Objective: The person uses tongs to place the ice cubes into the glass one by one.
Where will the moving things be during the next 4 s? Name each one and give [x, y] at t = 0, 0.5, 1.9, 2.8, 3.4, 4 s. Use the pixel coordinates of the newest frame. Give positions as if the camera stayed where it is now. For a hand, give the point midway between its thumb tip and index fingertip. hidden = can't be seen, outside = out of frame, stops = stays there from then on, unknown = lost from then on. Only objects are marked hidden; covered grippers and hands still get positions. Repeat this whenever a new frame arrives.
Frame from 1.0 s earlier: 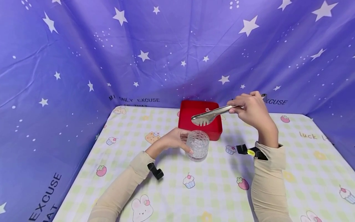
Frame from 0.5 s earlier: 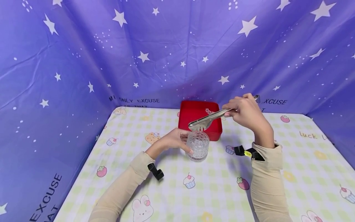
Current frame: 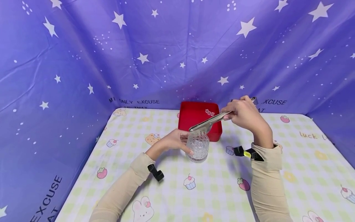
metal tongs: [222, 115] [221, 116] [220, 113] [230, 95] [225, 97] [221, 100]
right hand: [227, 116] [226, 117] [226, 114] [233, 94] [228, 96] [226, 99]

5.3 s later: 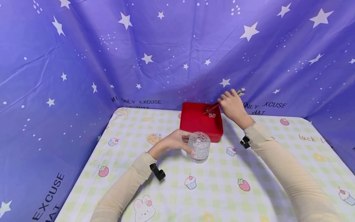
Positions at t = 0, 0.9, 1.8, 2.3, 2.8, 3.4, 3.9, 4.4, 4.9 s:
metal tongs: [223, 102] [220, 105] [221, 105] [228, 99] [229, 97] [230, 98] [230, 108] [225, 118] [223, 120]
small clear ice cube: hidden [203, 117] [203, 114] [203, 102] hidden hidden hidden hidden hidden
right hand: [226, 101] [222, 105] [224, 104] [230, 98] [234, 97] [235, 99] [236, 110] [230, 119] [226, 122]

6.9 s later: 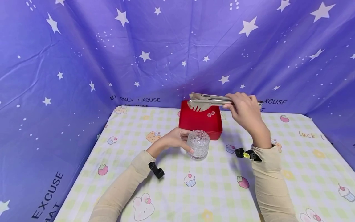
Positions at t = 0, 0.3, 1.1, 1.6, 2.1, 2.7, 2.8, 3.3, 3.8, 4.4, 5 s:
metal tongs: [224, 101] [229, 96] [225, 97] [223, 99] [223, 101] [224, 102] [224, 102] [223, 102] [224, 101] [230, 95] [234, 94]
small clear ice cube: [209, 115] [209, 115] [209, 115] [209, 115] hidden hidden hidden hidden [206, 114] [204, 102] hidden
right hand: [229, 102] [234, 95] [228, 94] [227, 98] [227, 102] [229, 102] [230, 102] [230, 103] [230, 101] [234, 92] [239, 92]

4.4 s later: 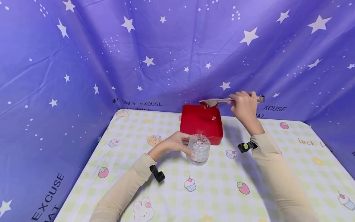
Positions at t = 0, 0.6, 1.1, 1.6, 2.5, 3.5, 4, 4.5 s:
metal tongs: [231, 101] [235, 100] [236, 104] [233, 110] [222, 118] stops
right hand: [235, 97] [240, 98] [241, 102] [237, 109] [226, 120] stops

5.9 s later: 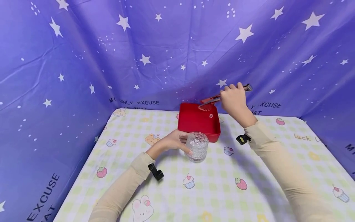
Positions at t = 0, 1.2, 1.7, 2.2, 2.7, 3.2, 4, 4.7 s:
metal tongs: [224, 96] [219, 102] [219, 104] [218, 105] [219, 107] stops
small clear ice cube: [211, 116] hidden hidden hidden hidden [203, 117] stops
right hand: [230, 95] [222, 102] [223, 104] [223, 107] [224, 107] [224, 108] stops

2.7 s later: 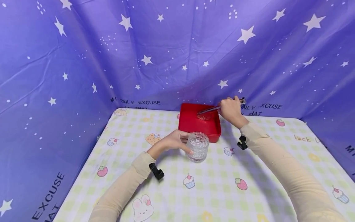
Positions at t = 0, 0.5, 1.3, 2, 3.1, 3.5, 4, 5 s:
metal tongs: [220, 107] [220, 108] [222, 109] [221, 109] [227, 94] [233, 94] [236, 95] [233, 109]
right hand: [225, 107] [224, 109] [228, 110] [227, 110] [232, 91] [238, 91] [241, 93] [236, 109]

